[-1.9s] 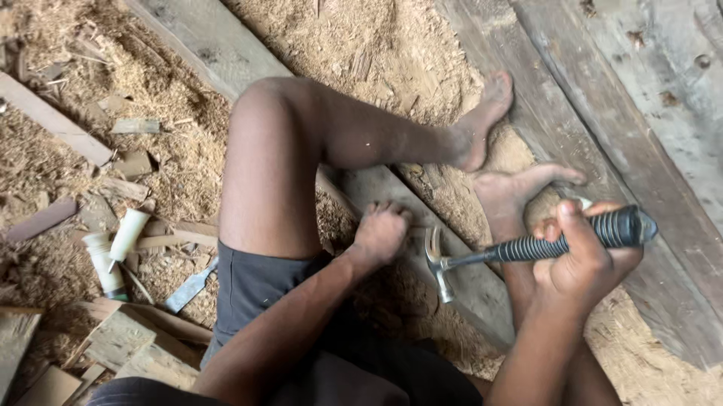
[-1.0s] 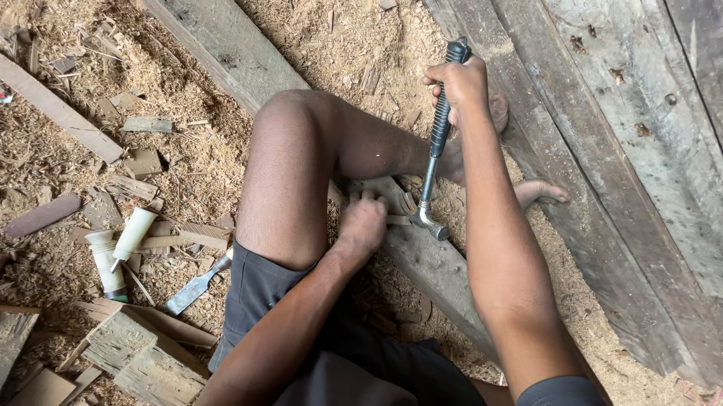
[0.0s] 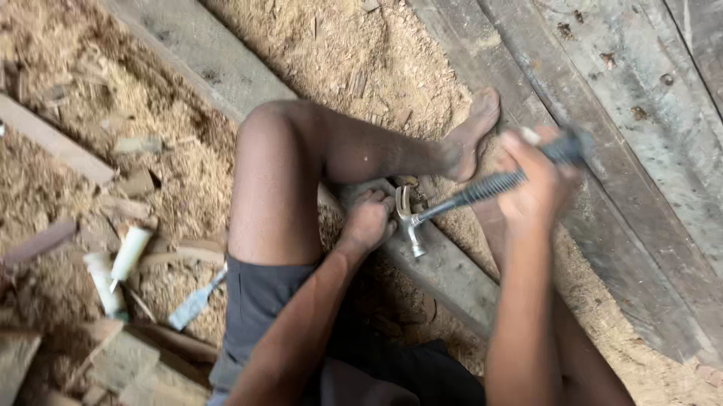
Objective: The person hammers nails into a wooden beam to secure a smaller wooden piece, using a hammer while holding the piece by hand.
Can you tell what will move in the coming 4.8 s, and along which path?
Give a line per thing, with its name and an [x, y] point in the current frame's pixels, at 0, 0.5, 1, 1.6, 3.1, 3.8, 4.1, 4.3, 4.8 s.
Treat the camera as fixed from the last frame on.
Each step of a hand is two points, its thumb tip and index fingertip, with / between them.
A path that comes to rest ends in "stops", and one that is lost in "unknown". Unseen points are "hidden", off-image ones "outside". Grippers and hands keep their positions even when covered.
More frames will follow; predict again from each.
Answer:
claw hammer with black ribbed grip: [480, 189] [470, 182] [425, 138] [562, 279] [428, 196] [537, 277] [548, 283] [638, 382] [546, 272]
small thin wooden strip: [391, 217] [392, 215] [405, 230] [419, 246] [424, 260] [441, 273] [438, 261] [459, 264] [444, 264]
left hand: [398, 220]/[396, 202] [381, 220]/[379, 208] [372, 219]/[359, 227] [397, 252]/[396, 239] [419, 275]/[418, 260] [441, 283]/[417, 283] [437, 273]/[412, 280] [439, 286]/[417, 288] [437, 279]/[414, 285]
right hand: [515, 136]/[541, 131] [483, 115]/[505, 113] [403, 64]/[411, 56] [621, 258]/[647, 270] [398, 161]/[402, 138] [534, 273]/[557, 267] [535, 263]/[556, 253] [556, 255]/[580, 246] [538, 251]/[550, 245]

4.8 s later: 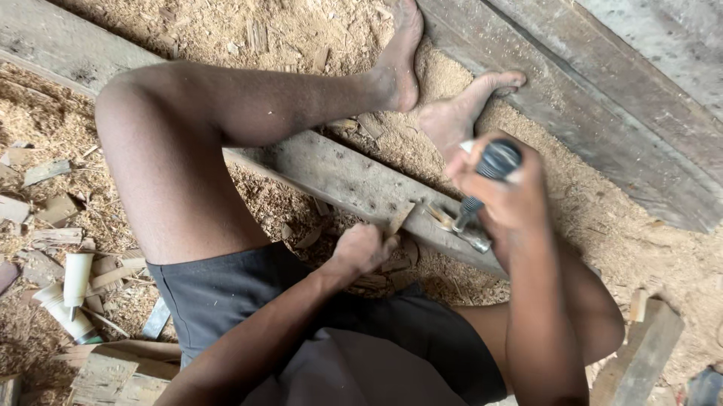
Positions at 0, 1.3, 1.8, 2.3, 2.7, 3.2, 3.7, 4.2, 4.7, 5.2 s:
claw hammer with black ribbed grip: [474, 201] [391, 112] [387, 117] [385, 117] [387, 135] [393, 153] [403, 138] [456, 162] [473, 182] [386, 102]
small thin wooden strip: [399, 220] [383, 232] [383, 213] [386, 210] [381, 217] [387, 213] stops
left hand: [395, 238]/[377, 250] [365, 241]/[352, 256] [374, 223]/[361, 217] [383, 219]/[374, 206] [382, 222]/[354, 174] [389, 222]/[373, 172] [375, 166]/[367, 158] [364, 128]/[343, 146] [367, 137]/[342, 157] [364, 138]/[345, 160]
right hand: [462, 179]/[470, 170] [360, 52]/[364, 42] [341, 44]/[350, 34] [339, 55]/[361, 19] [359, 78]/[360, 64] [370, 115]/[368, 105] [392, 101]/[389, 86] [443, 118]/[445, 100] [488, 160]/[496, 152] [364, 39]/[362, 30]

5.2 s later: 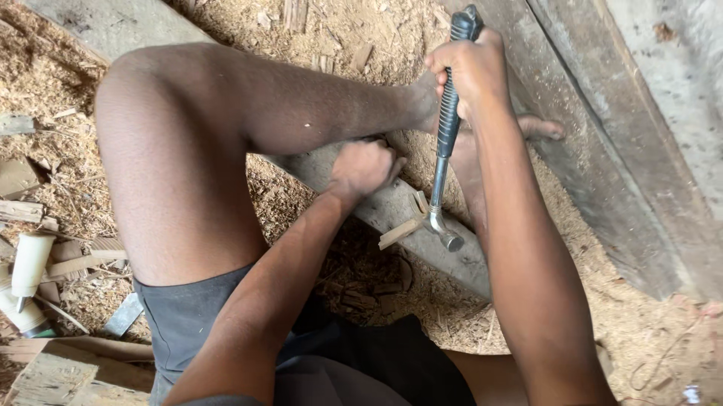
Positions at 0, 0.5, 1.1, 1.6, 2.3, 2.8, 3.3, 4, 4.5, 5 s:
claw hammer with black ribbed grip: [446, 138] [433, 154] [465, 196] [477, 192] [541, 340] [511, 350] [451, 321] [519, 267] [529, 287] [512, 279]
small thin wooden strip: [402, 231] [403, 227] [406, 228] [418, 225] [449, 245] [488, 295] [488, 295] [389, 197] [407, 230] [417, 242]
left hand: [401, 159]/[374, 176] [391, 240]/[388, 221] [398, 238]/[391, 217] [379, 157]/[361, 153] [424, 231]/[423, 231] [442, 333]/[434, 318] outside [372, 224]/[361, 199] [388, 251]/[383, 231] [415, 263]/[424, 220]
right hand: [439, 66]/[440, 57] [422, 83]/[432, 72] [472, 157]/[477, 153] [487, 167]/[493, 152] [602, 368]/[648, 373] [527, 326]/[550, 331] [440, 349]/[450, 333] [601, 309]/[595, 305] [615, 322]/[611, 317] [598, 315]/[592, 308]

